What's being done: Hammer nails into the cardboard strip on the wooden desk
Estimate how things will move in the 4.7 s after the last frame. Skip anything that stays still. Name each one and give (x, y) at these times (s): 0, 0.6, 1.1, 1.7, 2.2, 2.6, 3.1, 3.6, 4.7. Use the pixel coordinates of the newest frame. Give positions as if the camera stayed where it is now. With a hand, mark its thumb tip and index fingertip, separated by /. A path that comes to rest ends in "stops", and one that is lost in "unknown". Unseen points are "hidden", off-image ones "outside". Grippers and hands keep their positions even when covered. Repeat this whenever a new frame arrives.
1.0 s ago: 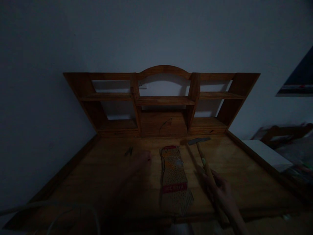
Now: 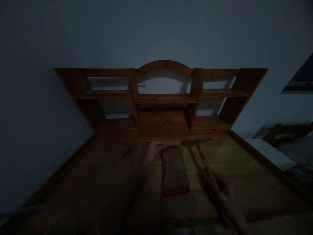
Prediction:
hammer with wooden handle: (206, 164) (206, 165) (206, 165) (207, 166) (206, 165) (206, 165) (193, 163) (189, 165) (185, 167)
cardboard strip with red bands: (176, 180) (176, 180) (176, 180) (176, 180) (179, 187) stops
small metal nail: (165, 146) (166, 148) (168, 149) (167, 149) (169, 150) (170, 151) (169, 152) stops
left hand: (167, 145)/(166, 145) (167, 147)/(167, 146) (169, 149)/(169, 148) (169, 148)/(168, 148) (170, 150)/(170, 150) (170, 152)/(171, 151) (170, 154)/(169, 152) stops
right hand: (208, 178)/(205, 171) (208, 179)/(205, 171) (208, 178)/(205, 171) (208, 178)/(205, 171) (208, 178)/(205, 170) (208, 178)/(205, 171) (197, 179)/(193, 165) (195, 179)/(190, 169) (193, 184)/(185, 168)

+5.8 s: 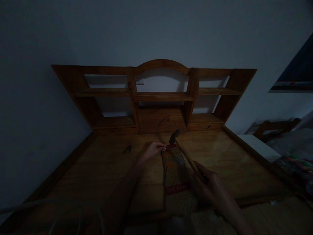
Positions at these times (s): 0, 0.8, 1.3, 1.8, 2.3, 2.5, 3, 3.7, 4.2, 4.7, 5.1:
hammer with wooden handle: (189, 160) (187, 160) (186, 159) (186, 159) (202, 160) (205, 164) (193, 166) (208, 164) stops
left hand: (167, 149)/(167, 148) (168, 151)/(168, 150) (168, 151)/(167, 151) (168, 151)/(168, 150) (163, 148)/(163, 142) (162, 173)/(161, 163) (171, 198)/(164, 179) unknown
right hand: (194, 173)/(190, 162) (192, 173)/(187, 160) (193, 173)/(185, 164) (192, 172)/(184, 162) (205, 175)/(202, 171) (207, 180)/(205, 174) (195, 183)/(194, 179) (208, 180)/(208, 175) stops

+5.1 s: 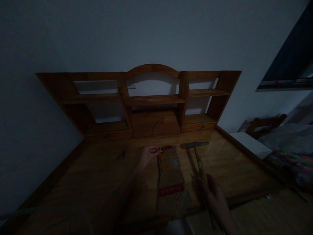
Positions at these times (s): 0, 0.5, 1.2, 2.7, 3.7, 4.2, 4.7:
hammer with wooden handle: (201, 165) (200, 166) (200, 166) (178, 164) stops
left hand: (163, 151)/(160, 151) (163, 153)/(164, 154) stops
right hand: (201, 179)/(199, 177) (200, 179)/(199, 177) (200, 179)/(199, 177) (184, 181)/(179, 170) (185, 184)/(181, 172) stops

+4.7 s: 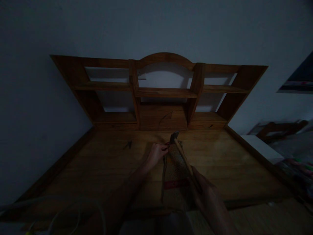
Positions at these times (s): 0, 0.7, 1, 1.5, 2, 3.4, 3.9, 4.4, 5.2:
hammer with wooden handle: (186, 161) (186, 159) (184, 163) (186, 161) (185, 163) (205, 162) stops
left hand: (168, 150)/(170, 150) (168, 150)/(170, 152) (168, 150)/(170, 151) (169, 150)/(171, 150) (168, 150)/(170, 151) (165, 149)/(173, 145) (164, 149)/(176, 140) (166, 148)/(176, 141) (166, 147)/(172, 141)
right hand: (194, 182)/(190, 168) (194, 180)/(189, 165) (193, 182)/(187, 168) (194, 182)/(188, 167) (194, 182)/(187, 167) (205, 171)/(202, 166) stops

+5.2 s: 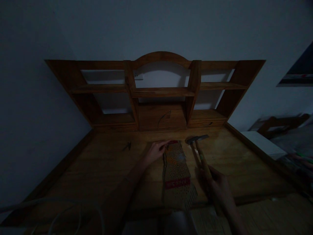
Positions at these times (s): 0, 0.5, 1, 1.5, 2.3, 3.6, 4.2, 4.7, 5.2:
small metal nail: hidden hidden hidden hidden hidden hidden hidden (149, 139) (168, 148)
left hand: (165, 147)/(171, 140) (164, 147)/(173, 142) (163, 148)/(172, 142) (164, 148)/(172, 140) (164, 146)/(169, 142) (146, 138)/(148, 137) unknown

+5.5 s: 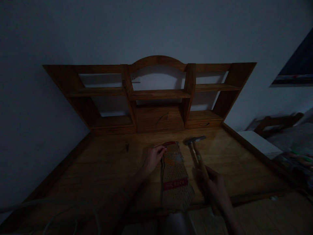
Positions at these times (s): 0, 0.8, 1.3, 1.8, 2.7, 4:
hammer with wooden handle: (201, 161) (200, 160) (201, 159) (183, 161) (181, 163) (181, 165)
left hand: (166, 149)/(167, 150) (166, 150)/(166, 151) (166, 151)/(167, 153) (165, 151)/(167, 155) stops
right hand: (200, 169)/(197, 166) (199, 169)/(198, 166) (202, 174)/(201, 165) (190, 183)/(186, 168) (189, 186)/(184, 171) (190, 186)/(183, 173)

